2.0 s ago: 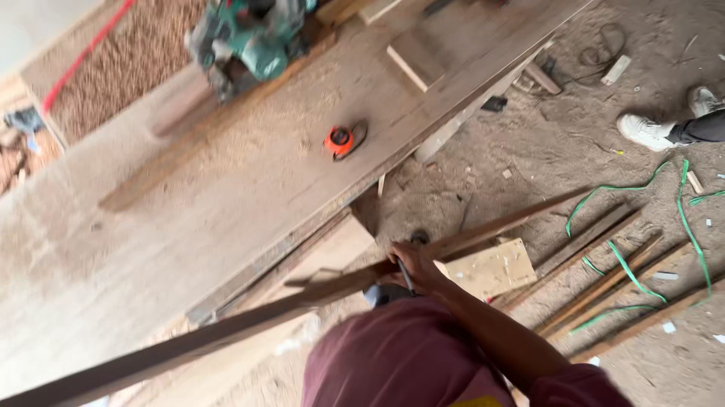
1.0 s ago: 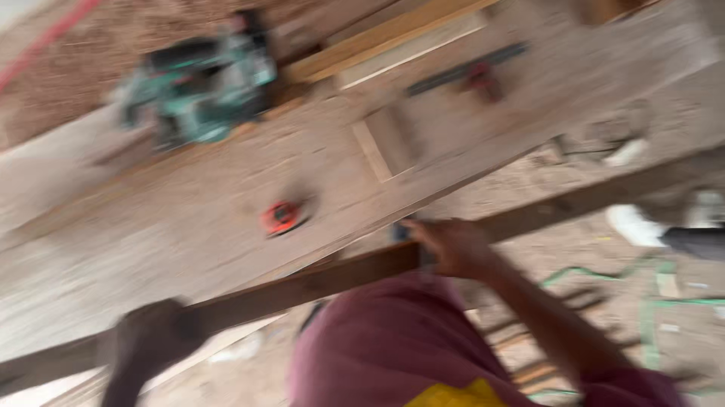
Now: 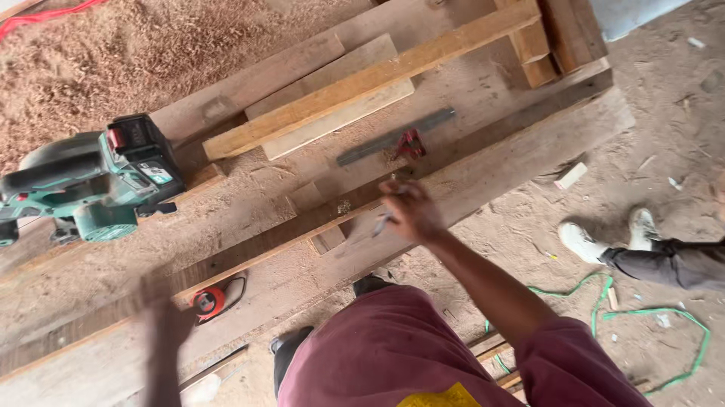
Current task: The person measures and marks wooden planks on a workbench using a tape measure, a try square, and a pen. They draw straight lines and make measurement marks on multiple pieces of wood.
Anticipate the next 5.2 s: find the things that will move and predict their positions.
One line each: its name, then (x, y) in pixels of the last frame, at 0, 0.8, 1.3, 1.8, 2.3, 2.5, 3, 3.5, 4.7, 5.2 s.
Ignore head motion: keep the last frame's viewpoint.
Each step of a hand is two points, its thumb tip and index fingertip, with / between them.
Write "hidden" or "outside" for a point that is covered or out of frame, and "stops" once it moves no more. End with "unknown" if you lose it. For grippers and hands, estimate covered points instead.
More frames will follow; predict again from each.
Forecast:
long dark wooden plank: (283, 234) (285, 245) (245, 258) (251, 256) (251, 256) (254, 255) (263, 253) (271, 257) (286, 256) (274, 272)
orange tape measure: (206, 302) (206, 302) (206, 302) (316, 279) (349, 146) (365, 132) stops
grey pen: (386, 217) (430, 215) (411, 214) (364, 247) (369, 153) (388, 144) (428, 146) (412, 210) (394, 223) (518, 192)
left hand: (200, 300)/(163, 261) (256, 262)/(260, 251) (238, 284)/(192, 285) (337, 291)/(312, 263) (304, 279)/(277, 245) (284, 280)/(259, 257) (277, 254)/(263, 236) (250, 276)/(231, 265) (251, 299)/(222, 267) (335, 279)/(300, 274)
right hand: (377, 218)/(381, 194) (419, 203)/(422, 196) (396, 216)/(402, 186) (347, 256)/(351, 242) (360, 165)/(353, 132) (378, 153)/(381, 121) (416, 148)/(430, 122) (392, 224)/(402, 190) (381, 229)/(389, 210) (506, 176)/(529, 155)

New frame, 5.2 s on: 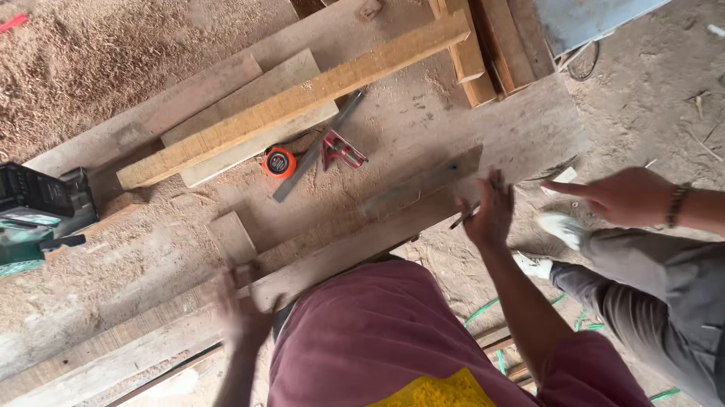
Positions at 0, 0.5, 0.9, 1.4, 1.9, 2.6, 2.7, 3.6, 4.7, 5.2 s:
long dark wooden plank: (215, 289) (217, 287) (216, 285) (196, 286) (191, 297) stops
red try square with steel blade: (331, 145) (331, 145) (331, 145) (331, 145) (331, 145) (331, 145) (331, 145) (396, 193) (402, 224) (411, 221)
grey pen: (467, 215) (420, 222) (492, 188) (455, 192) (492, 177) (456, 177) (457, 178) (473, 228) (444, 276) (459, 233)
left hand: (279, 296)/(245, 290) (331, 253)/(317, 216) (319, 256)/(306, 222) (284, 254)/(277, 225) (289, 262)/(288, 230) (335, 194)/(309, 173) (361, 181)/(326, 159) (395, 231)/(410, 213) (403, 250)/(393, 212) (393, 215)/(396, 217)
right hand: (454, 198)/(480, 176) (407, 220)/(416, 196) (479, 172)/(492, 159) (442, 179)/(450, 165) (477, 163)/(461, 156) (439, 162)/(447, 152) (443, 162)/(449, 152) (451, 210)/(446, 198) (426, 263)/(423, 247) (425, 232)/(421, 219)

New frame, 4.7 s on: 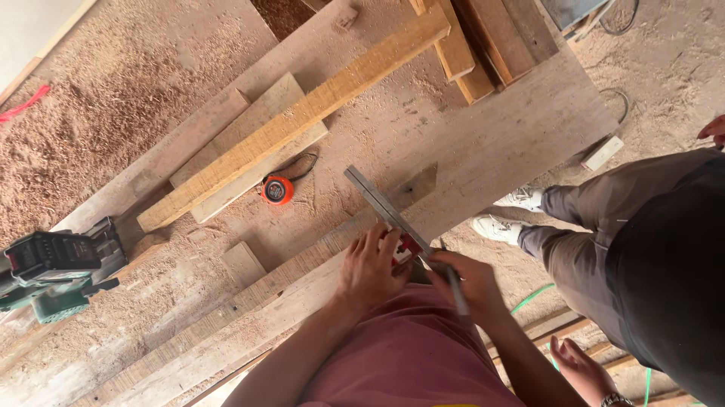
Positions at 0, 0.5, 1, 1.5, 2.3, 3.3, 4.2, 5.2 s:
red try square with steel blade: (404, 241) (410, 240) (411, 228) (405, 229) (411, 231) (413, 222) stops
grey pen: (457, 289) (464, 246) (449, 252) (444, 251) (473, 241) (448, 191) (452, 196) (454, 258)
left hand: (411, 265)/(397, 227) (393, 233)/(399, 232) (410, 249)/(404, 212) (398, 246)/(389, 203) (400, 250)/(404, 213) (407, 243)/(410, 207) stops
right hand: (436, 276)/(433, 259) (427, 249)/(424, 234) (430, 242)/(429, 241) (425, 238)/(425, 237) (447, 212)/(441, 205) (420, 187)/(425, 183) (424, 190)/(429, 187) (433, 245)/(447, 240)

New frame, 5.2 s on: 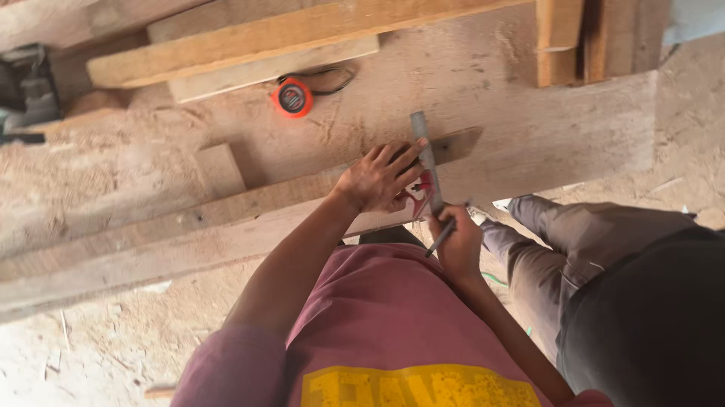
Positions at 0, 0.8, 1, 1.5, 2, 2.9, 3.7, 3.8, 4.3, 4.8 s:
long dark wooden plank: (170, 225) (182, 221) (179, 221) (183, 217) (183, 217) (200, 228) (170, 235) stops
orange tape measure: (292, 98) (292, 98) (292, 98) (292, 98) (292, 98) (292, 98) (292, 98) (292, 98) (325, 229) (240, 280)
red try square with steel blade: (425, 187) (194, 226) (169, 210) (170, 175) (173, 171) (179, 175) stops
grey pen: (443, 235) (446, 151) (480, 144) (451, 174) (493, 161) (525, 155) (458, 212) (434, 221) (413, 249) (300, 237)
left hand: (404, 204)/(422, 166) (189, 211)/(169, 198) (167, 208)/(141, 192) (189, 180)/(151, 158) (191, 182)/(163, 156) (284, 222)/(268, 192) (255, 139)/(232, 113) (317, 120)/(275, 83) (347, 233)/(372, 221) (301, 265)/(259, 226)
right hand: (427, 216)/(442, 215) (435, 166)/(439, 138) (464, 160)/(475, 131) (431, 177)/(444, 162) (475, 147)/(496, 131) (505, 164)/(519, 142) (454, 193)/(458, 190) (426, 209)/(430, 204) (390, 235)/(384, 226) (285, 242)/(286, 227)

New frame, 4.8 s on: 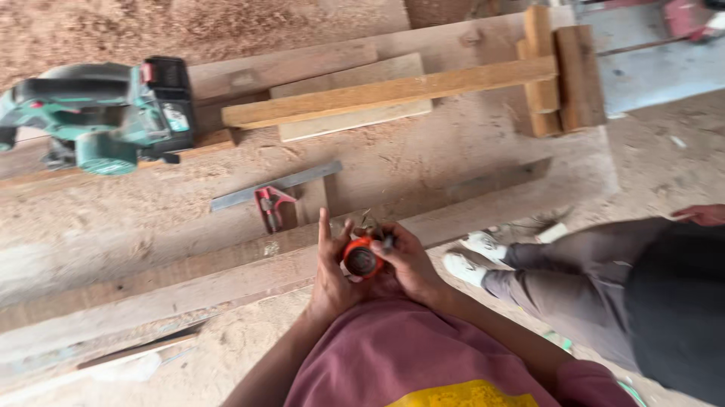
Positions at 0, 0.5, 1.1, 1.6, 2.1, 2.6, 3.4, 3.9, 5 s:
orange tape measure: (361, 260) (376, 247) (417, 249) (398, 238) (341, 240) (332, 234) (327, 235) (342, 223) (281, 243)
grey pen: (385, 241) (425, 209) (436, 239) (532, 220) (523, 204) (514, 202) (514, 211) (519, 201) (533, 191)
left hand: (379, 273)/(347, 235) (395, 253)/(373, 222) (428, 259)/(402, 237) (384, 248)/(377, 251) (317, 254)/(307, 266) (313, 247)/(302, 252) (319, 245)/(306, 251) (322, 241)/(311, 248) (290, 243)/(272, 250)
right hand: (374, 244)/(370, 235) (421, 214)/(417, 208) (414, 247)/(420, 233) (505, 220)/(519, 213) (510, 191)/(522, 195) (501, 190)/(514, 194) (502, 199)/(517, 199) (504, 190)/(518, 193) (518, 185)/(533, 183)

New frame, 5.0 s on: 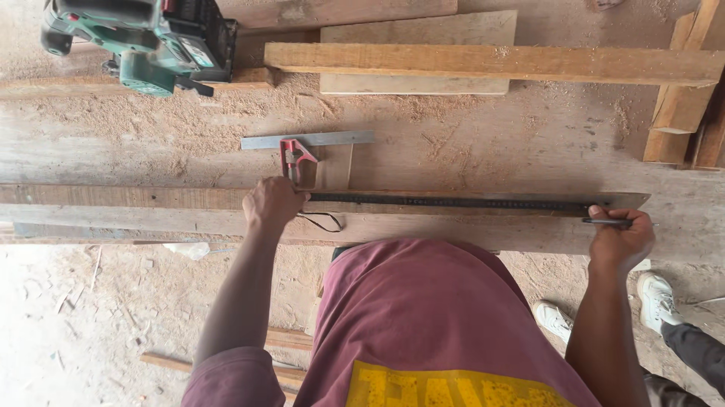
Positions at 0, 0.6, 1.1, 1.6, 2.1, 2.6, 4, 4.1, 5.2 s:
orange tape measure: (292, 198) (282, 198) (260, 195) (273, 195) (277, 195) stops
grey pen: (607, 222) (627, 213) (630, 214) (633, 212) (397, 196) (372, 230) (368, 192) stops
left hand: (309, 197)/(292, 198) (291, 194)/(275, 196) (275, 193)/(254, 197) (276, 193)/(263, 199) (273, 188)/(272, 198) (277, 182)/(275, 198) (276, 186)/(276, 195) stops
right hand: (591, 209)/(612, 213) (611, 201)/(632, 199) (610, 191)/(636, 196) (623, 200)/(642, 198) (387, 180)/(392, 172) (361, 227)/(360, 213) (337, 196)/(348, 201) stops

